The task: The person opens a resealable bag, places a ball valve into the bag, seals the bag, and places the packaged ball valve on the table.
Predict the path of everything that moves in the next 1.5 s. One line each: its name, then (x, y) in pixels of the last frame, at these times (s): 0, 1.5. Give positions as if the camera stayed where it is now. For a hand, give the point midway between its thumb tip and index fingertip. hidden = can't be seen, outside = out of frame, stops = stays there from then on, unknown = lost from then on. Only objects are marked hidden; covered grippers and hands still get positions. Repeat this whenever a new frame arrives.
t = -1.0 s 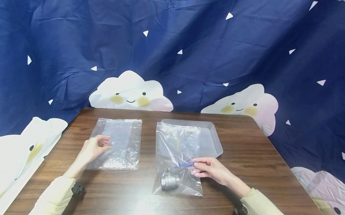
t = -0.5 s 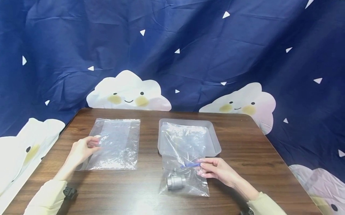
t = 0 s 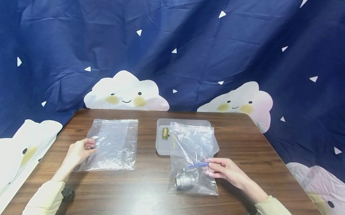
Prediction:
clear bag containing a blue-handled silver ball valve: (192, 160) (220, 156)
right hand: (210, 164) (241, 162)

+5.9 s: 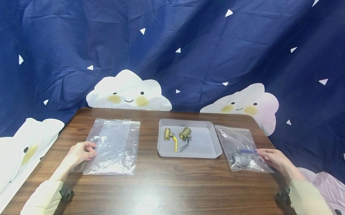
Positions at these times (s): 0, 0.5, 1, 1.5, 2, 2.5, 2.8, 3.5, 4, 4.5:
empty clear resealable bag: (115, 147) (116, 147) (116, 147) (118, 148) (119, 152) (121, 155) (123, 155) (124, 152) (126, 154) (128, 162)
left hand: (100, 150) (100, 150) (102, 149) (102, 150) (104, 151) (106, 153) (107, 153) (108, 151) (110, 151) (109, 144)
right hand: (260, 153) (264, 152) (257, 147) (234, 149) (206, 159) (177, 165) (166, 165) (156, 166) (153, 169) (157, 174)

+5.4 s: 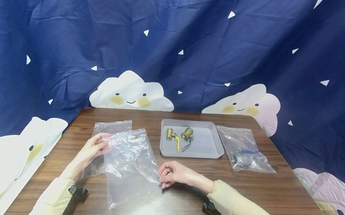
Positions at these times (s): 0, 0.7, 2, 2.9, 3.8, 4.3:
empty clear resealable bag: (132, 168) (137, 163) (154, 171) (157, 175) (161, 179) (162, 181)
left hand: (115, 139) (119, 133) (141, 137) (146, 141) (155, 148) (157, 150)
right hand: (163, 178) (169, 182) (181, 167) (186, 154) (185, 151) (182, 154)

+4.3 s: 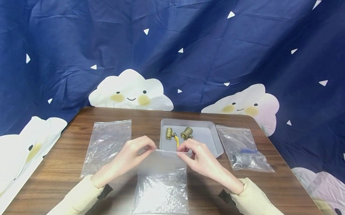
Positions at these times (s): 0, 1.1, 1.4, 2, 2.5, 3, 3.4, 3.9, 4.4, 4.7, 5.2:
left hand: (157, 150) (164, 153) (164, 153) (165, 153) (165, 155) (167, 156) (169, 155) (171, 155) stops

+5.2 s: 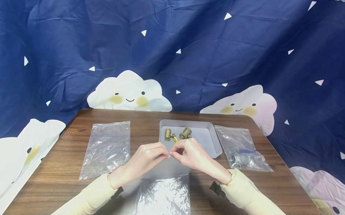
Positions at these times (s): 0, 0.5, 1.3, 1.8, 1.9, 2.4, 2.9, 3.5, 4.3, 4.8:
empty clear resealable bag: (164, 185) (163, 183) (163, 183) (164, 183) (164, 183) (162, 181) (162, 180) stops
left hand: (172, 156) (169, 153) (166, 152) (166, 154) (165, 153) (162, 152) (162, 153) (159, 150) (162, 152) (162, 155)
right hand: (175, 154) (175, 151) (175, 150) (177, 148) (177, 148) (177, 148) stops

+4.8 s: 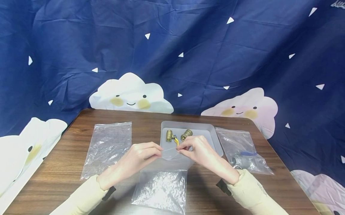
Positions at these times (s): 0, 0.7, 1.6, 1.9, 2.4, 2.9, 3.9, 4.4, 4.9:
empty clear resealable bag: (162, 180) (164, 177) (161, 173) (162, 173) (166, 173) (165, 171) (166, 173) stops
right hand: (181, 150) (182, 150) (188, 151) (190, 150) (192, 151) (190, 150) (190, 154) (190, 155) (187, 151)

